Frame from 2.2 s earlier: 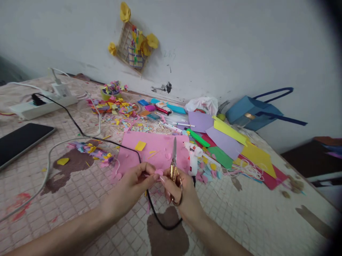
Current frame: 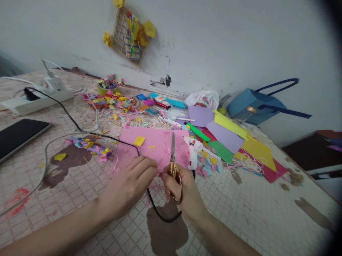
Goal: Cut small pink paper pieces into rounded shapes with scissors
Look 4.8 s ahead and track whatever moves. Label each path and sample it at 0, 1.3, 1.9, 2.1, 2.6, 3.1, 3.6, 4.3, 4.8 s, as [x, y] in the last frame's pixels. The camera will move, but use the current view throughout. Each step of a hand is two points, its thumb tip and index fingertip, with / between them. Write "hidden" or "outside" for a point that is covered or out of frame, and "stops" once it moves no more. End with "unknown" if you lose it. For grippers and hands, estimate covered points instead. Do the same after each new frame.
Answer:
gold-handled scissors: [173, 164] [178, 165] [176, 164] [178, 163] [174, 165] [172, 166] [174, 179] [172, 175] [171, 173]
small round pink paper piece: [159, 174] [160, 174] [161, 178] [161, 178] [159, 175] [158, 177] [148, 167] [157, 176] [160, 175]
left hand: [154, 176]/[160, 175] [161, 175]/[159, 179] [164, 178]/[160, 182] [162, 179]/[159, 182] [162, 173]/[158, 177] [160, 174]/[158, 178] [153, 162]/[154, 165] [160, 172]/[158, 180] [160, 173]/[159, 180]
right hand: [162, 173]/[163, 180] [170, 173]/[170, 177] [164, 174]/[168, 179] [166, 171]/[167, 175] [163, 173]/[167, 182] [160, 176]/[164, 182] [171, 186]/[176, 190] [162, 182]/[163, 183] [162, 178]/[163, 181]

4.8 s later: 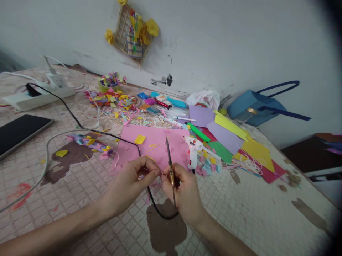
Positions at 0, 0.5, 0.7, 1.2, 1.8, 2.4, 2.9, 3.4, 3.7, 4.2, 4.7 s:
gold-handled scissors: [172, 171] [179, 170] [187, 164] [173, 165] [175, 165] [178, 164] [177, 165] [174, 180] stops
small round pink paper piece: [161, 173] [158, 174] [157, 174] [158, 174] [161, 176] [161, 175] [160, 172] [153, 162] stops
left hand: [161, 171]/[160, 178] [161, 171]/[158, 177] [160, 169]/[157, 174] [161, 169]/[159, 173] [166, 174]/[160, 182] [165, 174]/[159, 182] [163, 170]/[159, 178] [158, 161]/[152, 166] stops
right hand: [163, 176]/[163, 179] [169, 174]/[169, 179] [174, 166]/[178, 175] [161, 175]/[163, 179] [164, 173]/[168, 181] [167, 172]/[170, 180] [170, 170]/[168, 184] [171, 185]/[174, 198] [169, 185]/[178, 199] [168, 183]/[180, 197] [166, 188]/[180, 198]

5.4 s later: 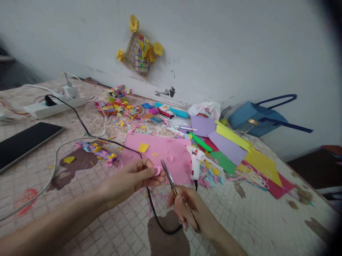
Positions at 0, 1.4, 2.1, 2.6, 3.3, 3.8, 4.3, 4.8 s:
gold-handled scissors: [175, 190] [171, 191] [179, 176] [178, 177] [179, 177] [176, 180] [177, 182] [179, 178]
small round pink paper piece: [157, 171] [155, 167] [165, 194] [166, 195] [167, 192] [165, 194] [168, 196] [166, 191]
left hand: [161, 169]/[156, 173] [158, 166]/[155, 173] [170, 193]/[164, 199] [170, 194]/[166, 202] [170, 188]/[166, 199] [169, 193]/[163, 199] [167, 194]/[172, 195] [166, 190]/[163, 193]
right hand: [175, 194]/[169, 208] [165, 197]/[170, 209] [168, 187]/[169, 195] [169, 186]/[174, 199] [170, 188]/[172, 195] [166, 195]/[170, 199] [170, 198]/[172, 198] [169, 193]/[169, 194]

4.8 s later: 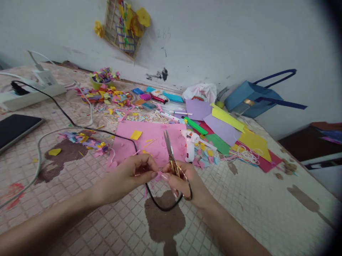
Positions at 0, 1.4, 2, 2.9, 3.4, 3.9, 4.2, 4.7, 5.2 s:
gold-handled scissors: [172, 161] [165, 173] [165, 173] [165, 172] [160, 175] [159, 176] [159, 176] [159, 175] [161, 174]
small round pink paper piece: [159, 174] [147, 150] stops
left hand: [158, 173]/[156, 176] [151, 151]/[146, 159] [151, 151]/[146, 158] [150, 151]/[145, 156] [148, 154]/[147, 159] [147, 153]/[145, 160] [147, 153]/[144, 160] [147, 153]/[144, 159] [149, 152]/[146, 158]
right hand: [161, 176]/[163, 176] [162, 180]/[164, 193] [161, 181]/[166, 192] [163, 180]/[165, 191] [157, 183]/[159, 194] [154, 183]/[158, 194] [153, 183]/[156, 194] [153, 182]/[156, 193] [156, 181]/[160, 193]

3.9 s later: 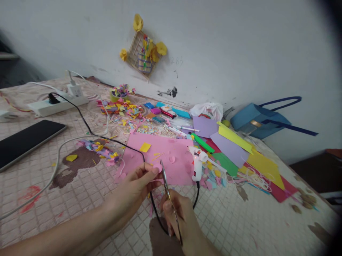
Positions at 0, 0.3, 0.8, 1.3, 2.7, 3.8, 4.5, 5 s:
gold-handled scissors: [168, 193] [167, 193] [168, 193] [170, 191] [171, 194] [177, 199] [176, 197] [180, 191]
small round pink paper piece: [158, 168] [157, 167] [157, 167] [159, 167] [156, 170] [155, 174] [156, 175] [158, 172]
left hand: [159, 169]/[156, 175] [159, 169]/[156, 176] [159, 168]/[156, 174] [161, 167]/[158, 173] [159, 171]/[154, 174] [160, 176]/[154, 177] [160, 177]/[153, 177] [160, 173]/[156, 177]
right hand: [164, 201]/[164, 214] [163, 201]/[163, 214] [164, 200]/[163, 212] [167, 199]/[167, 213] [166, 204]/[175, 220] [179, 205]/[179, 222] [175, 206]/[180, 222] [181, 192]/[175, 213]

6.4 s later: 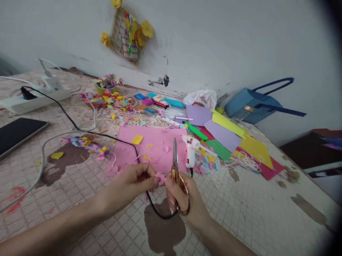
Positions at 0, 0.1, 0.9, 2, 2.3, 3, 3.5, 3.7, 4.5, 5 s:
gold-handled scissors: [175, 173] [174, 173] [163, 183] [164, 181] [166, 182] [168, 182] [168, 182] [168, 183] [168, 184] [168, 186]
small round pink paper piece: [160, 178] [158, 174] [149, 157] [148, 158] [149, 157] [149, 160] [148, 160] [148, 160] [147, 161] [145, 165]
left hand: [162, 178]/[158, 184] [161, 172]/[156, 181] [151, 157]/[147, 165] [150, 158]/[148, 164] [151, 158]/[148, 164] [152, 159]/[147, 165] [153, 159]/[148, 166] [153, 159]/[148, 166] [150, 162]/[145, 165] [150, 166]/[143, 167]
right hand: [166, 178]/[165, 189] [172, 176]/[164, 191] [160, 189]/[163, 203] [158, 187]/[164, 201] [160, 188]/[166, 201] [165, 188]/[170, 204] [161, 189]/[174, 203] [161, 189]/[172, 204] [161, 192]/[170, 206] [166, 196]/[175, 209]

